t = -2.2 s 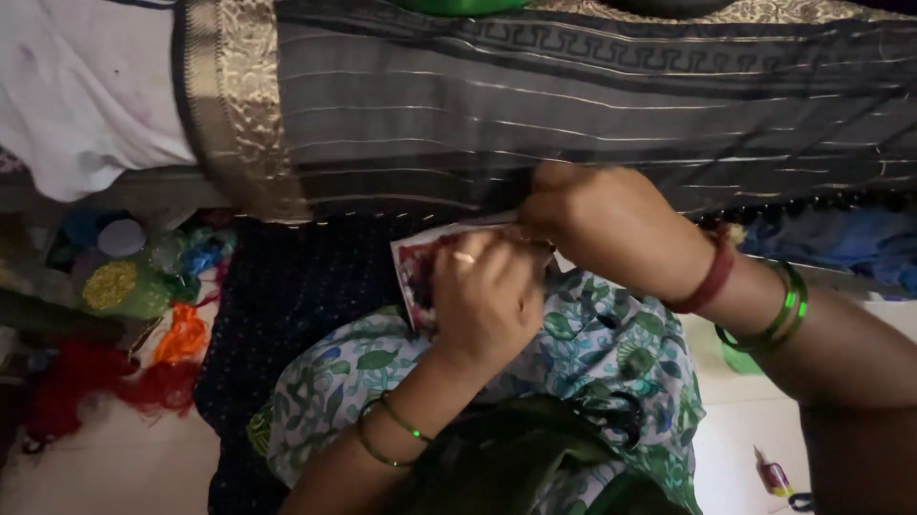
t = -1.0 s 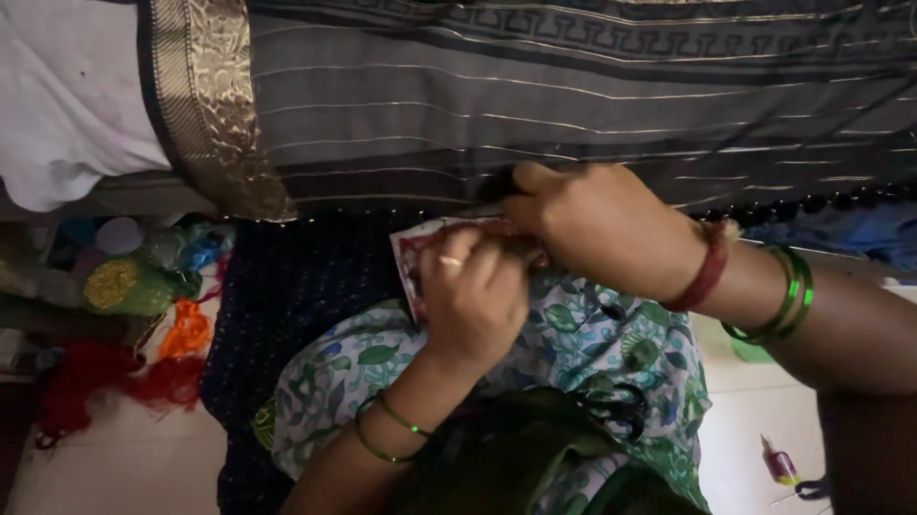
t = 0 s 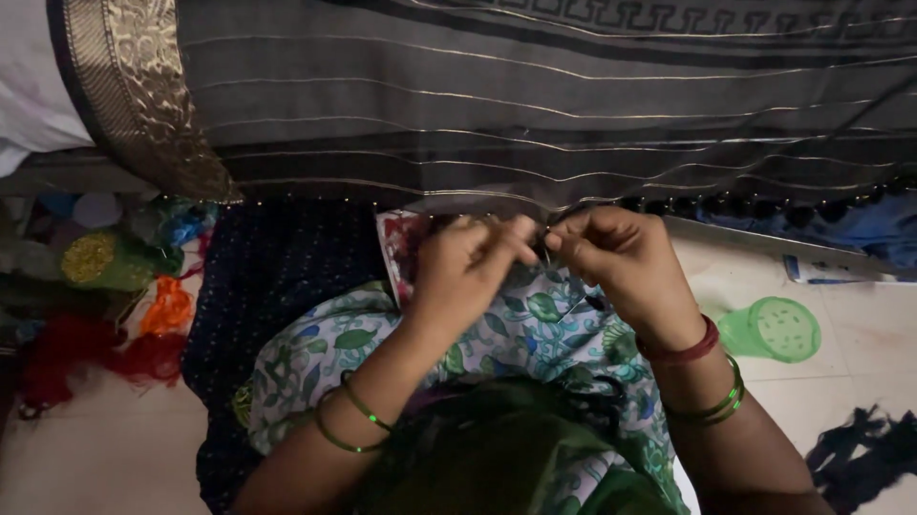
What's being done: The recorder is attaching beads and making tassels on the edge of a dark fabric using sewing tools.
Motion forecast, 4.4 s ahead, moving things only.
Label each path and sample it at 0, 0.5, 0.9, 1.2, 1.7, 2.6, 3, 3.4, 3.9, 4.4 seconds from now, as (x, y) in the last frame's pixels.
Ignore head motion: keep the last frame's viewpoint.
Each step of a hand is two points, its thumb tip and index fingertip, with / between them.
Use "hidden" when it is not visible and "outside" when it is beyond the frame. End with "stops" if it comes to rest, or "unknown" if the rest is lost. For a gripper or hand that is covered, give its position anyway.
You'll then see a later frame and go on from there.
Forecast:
sewing needle: hidden hidden hidden hidden hidden hidden (543, 245) (521, 275) hidden hidden
black beaded tassel: (543, 240) (538, 245) (554, 250) (541, 253) (528, 243) (543, 259) (544, 246) (521, 239) (530, 226) (526, 233)
left hand: (523, 239)/(521, 262) (534, 263)/(524, 262) (535, 268)/(539, 255) (532, 262)/(530, 251) (517, 260)/(520, 240) (548, 290)/(528, 271) (522, 256)/(528, 240) (502, 231)/(500, 231) (532, 244)/(531, 239) (521, 240)/(521, 237)
right hand: (560, 243)/(553, 239) (551, 253)/(551, 246) (568, 277)/(560, 264) (566, 264)/(553, 250) (545, 256)/(541, 240) (555, 267)/(556, 263) (565, 256)/(567, 247) (567, 253)/(535, 244) (557, 272)/(545, 253) (543, 232)/(548, 195)

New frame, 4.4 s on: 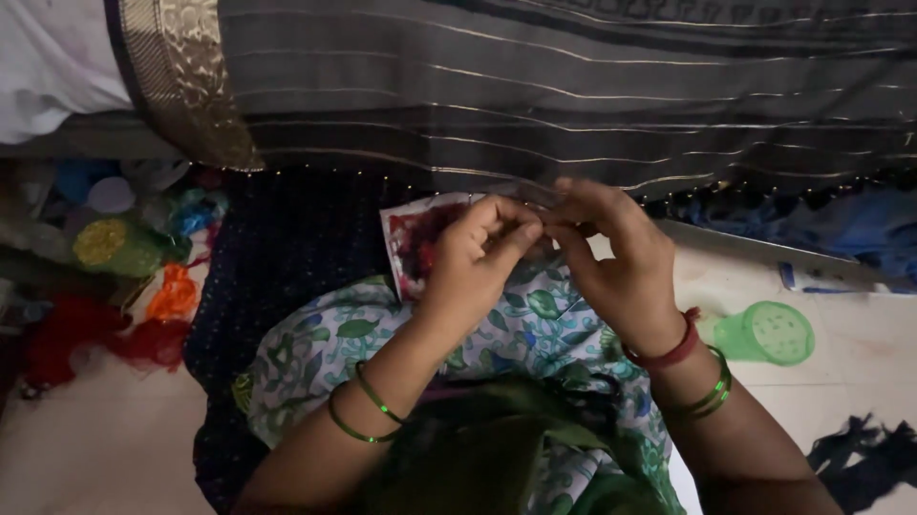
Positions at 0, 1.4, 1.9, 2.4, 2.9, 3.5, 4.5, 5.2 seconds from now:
black-handled scissors: (579, 389) (579, 389) (579, 389) (542, 375) (635, 363) (620, 303) (645, 276) (658, 227)
sewing needle: hidden (569, 221) (537, 202) (527, 185) (515, 181) (500, 176) (517, 208) (510, 206)
black beaded tassel: (542, 222) (556, 220) (527, 199) (519, 182) (517, 168) (502, 173) (520, 180) (512, 191)
left hand: (535, 229)/(535, 227) (540, 218)/(526, 221) (529, 226)/(523, 219) (523, 205)/(515, 203) (512, 177)/(502, 180) (484, 180)/(472, 188) (507, 219)/(515, 206) (500, 221)/(500, 219)
right hand: (559, 221)/(566, 184) (596, 228)/(605, 224) (538, 245)/(542, 237) (599, 421)/(578, 387) (668, 428)/(667, 421) (660, 362)/(656, 365) (668, 341)/(697, 302) (703, 303)/(751, 264)

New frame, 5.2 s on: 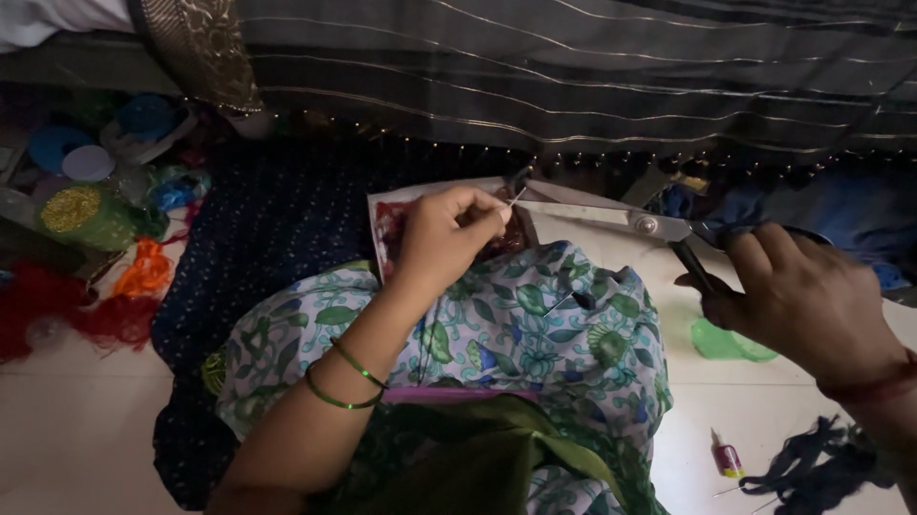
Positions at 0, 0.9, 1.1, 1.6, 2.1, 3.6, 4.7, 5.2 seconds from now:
black-handled scissors: (662, 226) (658, 223) (652, 235) (583, 359) (600, 368) (616, 388) (662, 232) (648, 229)
sewing needle: (514, 199) (512, 217) (508, 216) (472, 256) (582, 329) hidden hidden hidden
black beaded tassel: (517, 183) (521, 192) (521, 190) hidden hidden (559, 188) (533, 186) (534, 183)
left hand: (504, 214)/(504, 212) (501, 230)/(499, 231) (498, 229)/(494, 229) (460, 266)/(457, 263) (571, 328)/(573, 326) (553, 184)/(563, 190) (537, 210)/(540, 216) (534, 209)/(538, 213)
right hand: (701, 305)/(751, 266) (723, 288)/(750, 248) (725, 285)/(745, 264) (631, 387)/(612, 369) (607, 340)/(600, 330) (662, 418)/(646, 397) (693, 310)/(714, 263) (675, 314)/(702, 261)

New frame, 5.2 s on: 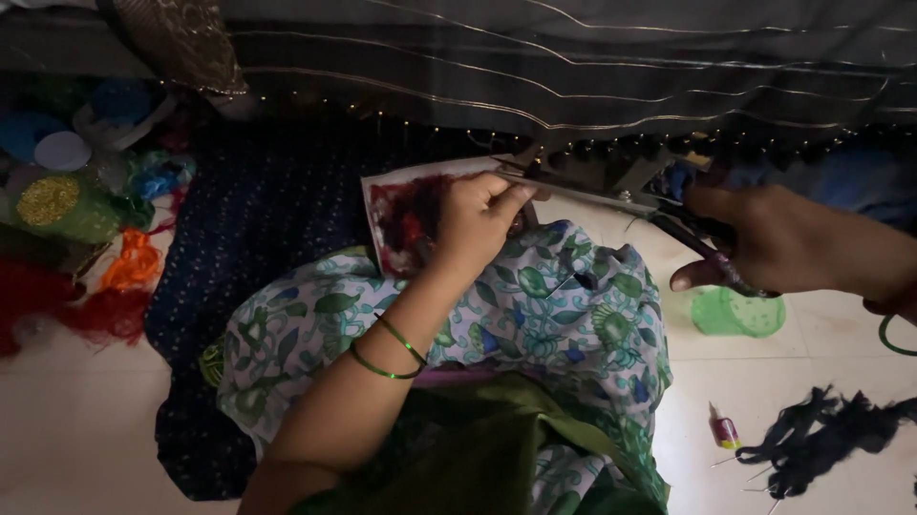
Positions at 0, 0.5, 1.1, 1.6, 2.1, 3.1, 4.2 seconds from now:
black-handled scissors: (645, 206) (644, 211) (587, 383) (564, 374) (578, 356) stops
small bundle of black threads: hidden hidden hidden hidden hidden (712, 281) (794, 368)
black beaded tassel: (527, 160) (530, 144) (543, 156) (581, 160) hidden hidden hidden
left hand: (528, 187)/(532, 191) (525, 185)/(524, 184) (542, 122)/(549, 146) (566, 148)/(579, 145) (567, 181)/(574, 167) (552, 295)/(557, 274) (535, 270)/(536, 251)
right hand: (673, 291)/(700, 236) (686, 281)/(707, 251) (625, 413)/(610, 397) (616, 385)/(608, 357) (700, 355)/(694, 353) (717, 296)/(722, 286) (817, 292)/(802, 296)

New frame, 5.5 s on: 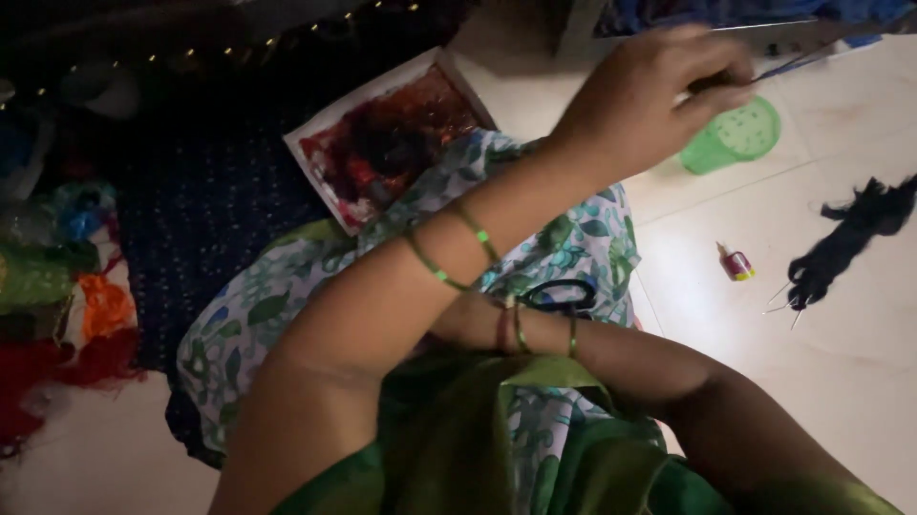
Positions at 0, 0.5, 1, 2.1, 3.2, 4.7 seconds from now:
pink comb: hidden hidden (658, 131) (554, 192) (575, 167) (577, 170)
small bundle of black threads: (788, 63) (627, 184) (559, 215) (538, 230) (534, 221) (531, 230)
left hand: (749, 93)/(736, 73) (636, 194)/(635, 185) (500, 272)/(504, 270) (487, 270)/(490, 269) (481, 274)/(480, 271) (466, 276)/(466, 274)
right hand: (437, 323)/(431, 323) (416, 348)/(394, 339) (675, 191)/(665, 164) (615, 217)/(623, 205) (613, 216)/(615, 208) (623, 206)/(632, 197)

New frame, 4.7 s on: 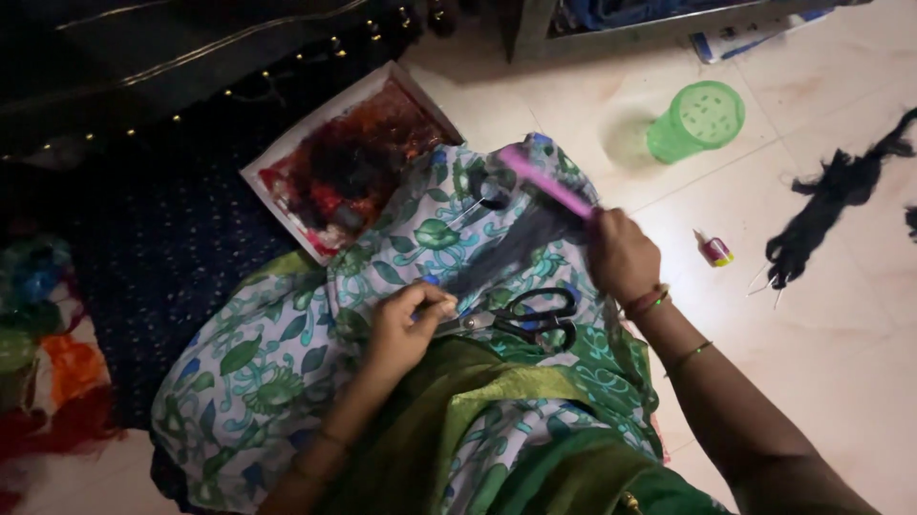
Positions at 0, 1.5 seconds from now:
small bundle of black threads: (509, 253) (468, 258)
left hand: (447, 306)/(446, 304) (467, 280)/(463, 263)
right hand: (600, 220)/(608, 210) (487, 278)/(476, 258)

